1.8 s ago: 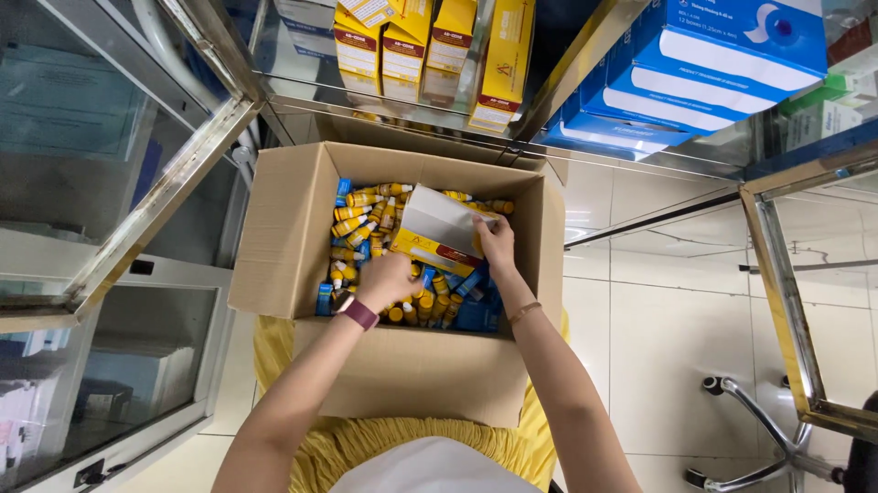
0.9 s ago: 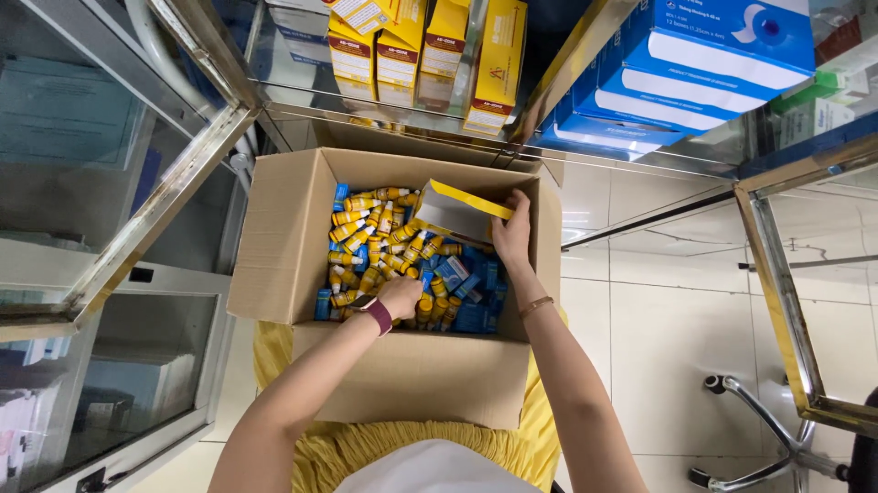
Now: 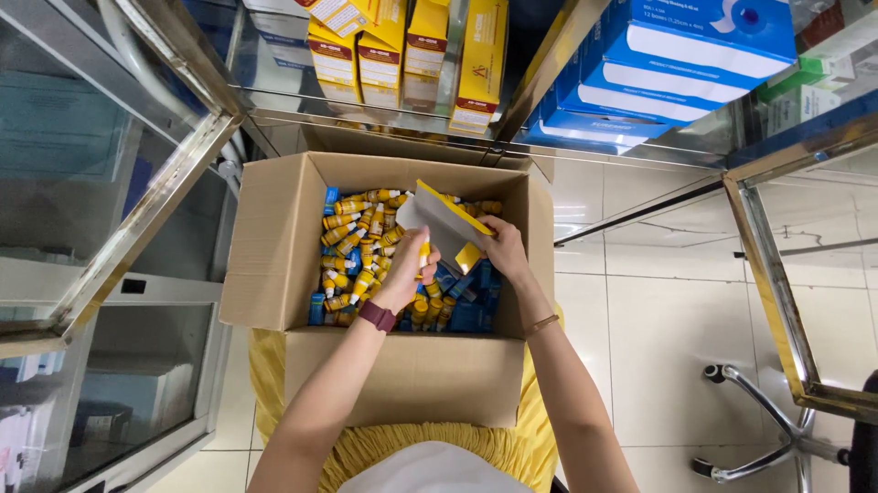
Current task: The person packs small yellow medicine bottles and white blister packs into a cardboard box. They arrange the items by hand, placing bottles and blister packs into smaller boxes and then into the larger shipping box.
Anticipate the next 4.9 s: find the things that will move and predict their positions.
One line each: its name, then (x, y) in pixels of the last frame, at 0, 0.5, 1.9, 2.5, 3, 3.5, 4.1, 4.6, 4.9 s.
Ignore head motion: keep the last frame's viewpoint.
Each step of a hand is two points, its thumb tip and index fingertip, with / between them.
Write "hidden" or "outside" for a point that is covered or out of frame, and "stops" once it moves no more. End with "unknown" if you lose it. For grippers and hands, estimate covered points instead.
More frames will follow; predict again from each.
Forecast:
small yellow bottle with white cap: hidden hidden (412, 293) (444, 269) (451, 233) (455, 250) hidden hidden hidden
left hand: (419, 223)/(429, 245) (456, 232)/(446, 229) (409, 301)/(404, 285) (438, 279)/(443, 277) (457, 246)/(448, 228) (456, 251)/(453, 247) (449, 253)/(451, 253) (363, 292)/(353, 275) (399, 251)/(399, 256)
right hand: (477, 229)/(474, 225) (479, 232)/(474, 233) (472, 240)/(483, 220) (455, 260)/(449, 257) (469, 240)/(492, 223) (479, 232)/(478, 226) (476, 231)/(477, 224) (459, 238)/(481, 214) (452, 261)/(455, 240)

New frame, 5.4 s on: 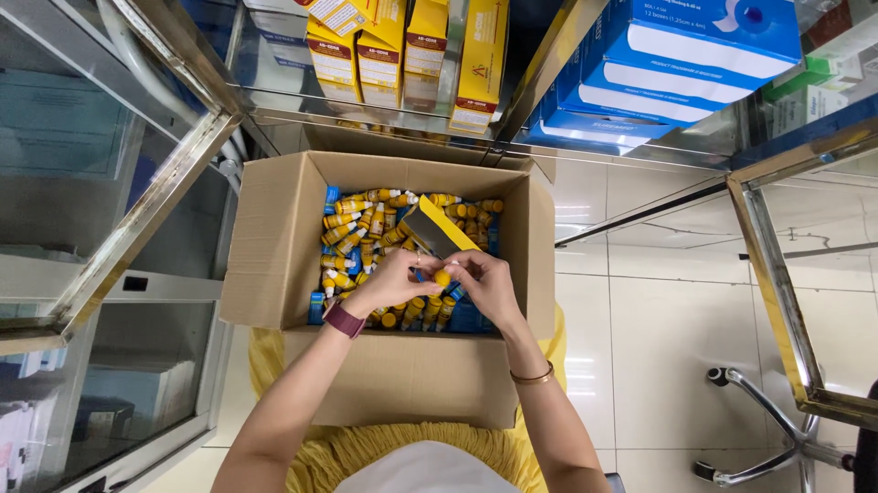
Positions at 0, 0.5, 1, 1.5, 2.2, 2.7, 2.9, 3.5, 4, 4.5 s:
small yellow bottle with white cap: (442, 277) (447, 250) hidden hidden hidden hidden hidden hidden hidden hidden
small yellow bottle with white cap: hidden hidden hidden hidden hidden (389, 255) (419, 269) (427, 239) hidden hidden
left hand: (440, 290)/(444, 274) (449, 249)/(448, 246) (459, 255)/(458, 256) (371, 249)/(365, 245) (365, 233)/(370, 219) (371, 243)/(368, 236) (400, 255)/(404, 254) (420, 236)/(418, 234) (451, 258)/(448, 261) (344, 244)/(345, 245)
right hand: (448, 268)/(448, 265) (472, 245)/(479, 233) (478, 242)/(481, 229) (472, 246)/(482, 227) (469, 249)/(478, 230) (437, 267)/(452, 235) (410, 281)/(417, 255) (457, 265)/(474, 222) (470, 244)/(476, 233) (460, 261)/(480, 226)

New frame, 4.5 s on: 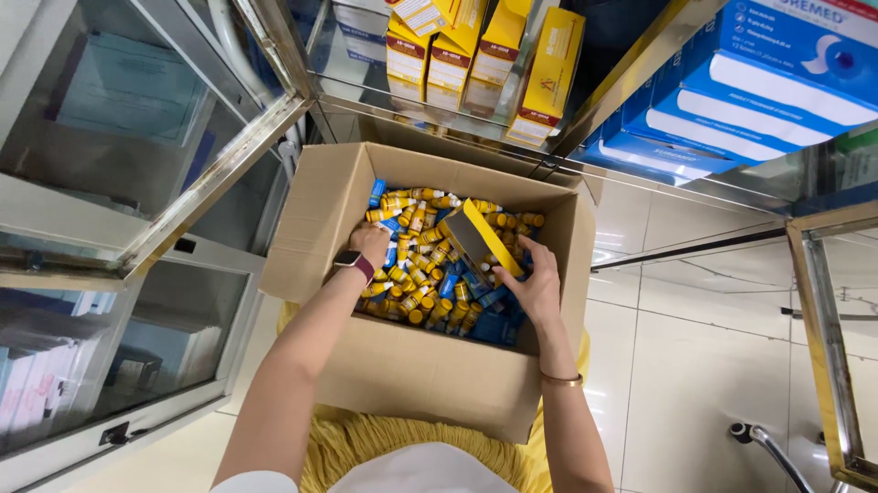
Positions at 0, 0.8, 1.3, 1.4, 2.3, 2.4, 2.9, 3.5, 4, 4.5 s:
small yellow bottle with white cap: hidden (458, 281) (473, 242) (476, 247) hidden hidden hidden hidden hidden hidden
small yellow bottle with white cap: hidden hidden hidden hidden hidden hidden (428, 240) (471, 256) (470, 244) hidden
left hand: (379, 236)/(380, 238) (456, 294)/(459, 285) (480, 247)/(479, 233) (481, 251)/(477, 244) (406, 240)/(393, 233) (409, 250)/(396, 241) (418, 229)/(422, 231) (471, 281)/(479, 256) (472, 257)/(472, 250) (448, 234)/(445, 237)
right hand: (496, 269)/(521, 237) (465, 272)/(461, 272) (508, 257)/(516, 245) (510, 257)/(517, 246) (510, 257)/(526, 241) (511, 257)/(525, 241) (489, 265)/(504, 246) (490, 262)/(503, 249) (507, 266)/(515, 251) (507, 263)/(516, 251)

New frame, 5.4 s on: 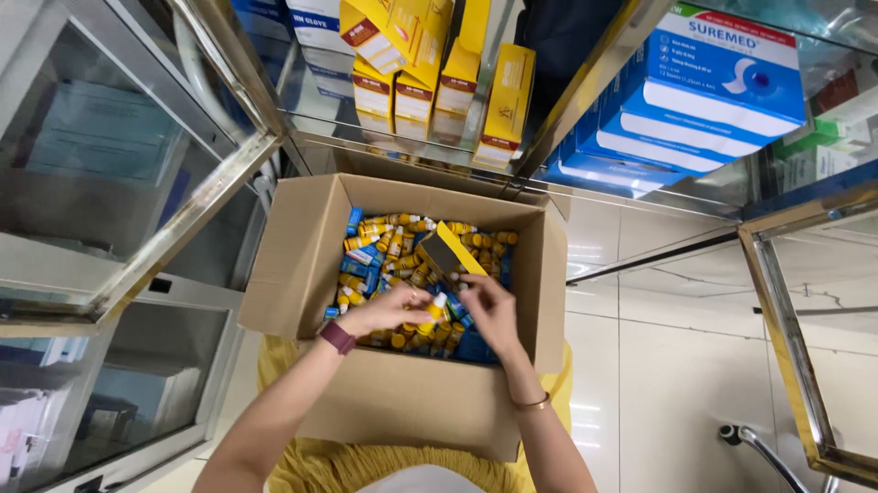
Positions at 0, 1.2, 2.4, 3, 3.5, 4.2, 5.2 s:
small yellow bottle with white cap: (432, 312) (448, 255) hidden hidden hidden hidden hidden
small yellow bottle with white cap: hidden hidden (405, 240) (472, 298) (441, 257) (437, 274) hidden
left hand: (432, 319)/(441, 311) (451, 258)/(452, 254) (403, 256)/(405, 256) (470, 317)/(465, 309) (447, 265)/(441, 252) (436, 272)/(429, 276) (414, 289)/(424, 296)
right hand: (464, 293)/(464, 281) (482, 270)/(488, 259) (493, 271)/(499, 259) (481, 282)/(473, 286) (475, 291)/(486, 268) (474, 288)/(485, 270) (462, 295)/(459, 277)

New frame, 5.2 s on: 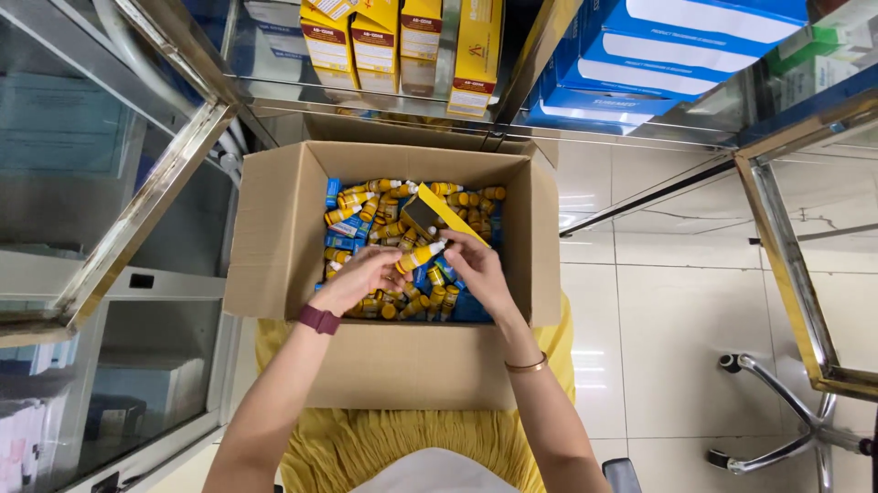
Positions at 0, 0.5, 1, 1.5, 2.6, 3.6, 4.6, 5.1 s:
open yellow medicine carton: (440, 222) (440, 222) (453, 221) (463, 219) (452, 227) (455, 226) (462, 222) (454, 221)
small yellow bottle with white cap: (418, 256) (436, 255) (426, 219) hidden hidden hidden hidden hidden
small yellow bottle with white cap: hidden hidden hidden hidden (431, 259) (425, 210) (437, 211) hidden
left hand: (398, 254)/(410, 261) (432, 265)/(432, 259) (434, 227)/(424, 215) (437, 215)/(439, 212) (420, 273)/(427, 258) (426, 217)/(427, 206) (431, 218)/(429, 217) (378, 297)/(371, 273)
right hand: (446, 254)/(442, 237) (445, 245)/(443, 244) (476, 231)/(483, 217) (482, 228)/(487, 216) (476, 232)/(477, 223) (474, 244)/(480, 224) (483, 230)/(491, 220) (479, 229)/(488, 219)

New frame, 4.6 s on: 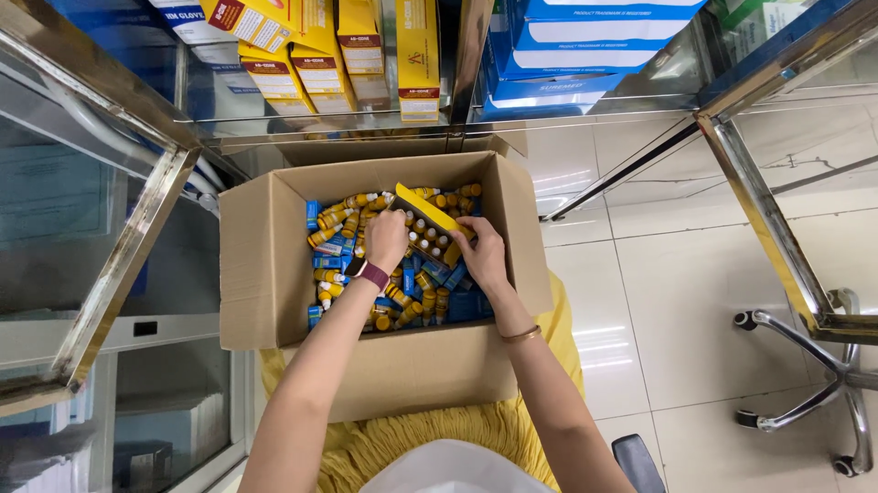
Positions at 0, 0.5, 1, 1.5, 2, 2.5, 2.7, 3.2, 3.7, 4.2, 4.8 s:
open yellow medicine carton: (429, 226) (421, 226) (420, 232) (420, 232) (421, 231) (425, 231) (423, 230) stops
small yellow bottle with white cap: hidden hidden hidden (407, 264) (392, 224) hidden hidden hidden hidden hidden hidden
small yellow bottle with white cap: hidden hidden hidden hidden hidden hidden hidden hidden (393, 283) (407, 275) (385, 214)
left hand: (403, 226)/(401, 226) (366, 313)/(356, 290) (339, 289)/(340, 282) (393, 253)/(392, 256) (392, 225)/(388, 221) (397, 223)/(399, 221) (390, 223)/(392, 222) (352, 289)/(357, 283) (384, 294)/(389, 281) (411, 291)/(402, 281) (393, 233)/(387, 220)
right hand: (452, 230)/(459, 220) (448, 231)/(457, 218) (458, 228)/(465, 214) (402, 278)/(408, 255) (443, 251)/(447, 220) (453, 242)/(454, 226) (452, 241)/(453, 226) (438, 242)/(451, 225) (422, 262)/(426, 243) (411, 270)/(411, 265) (444, 254)/(446, 233)

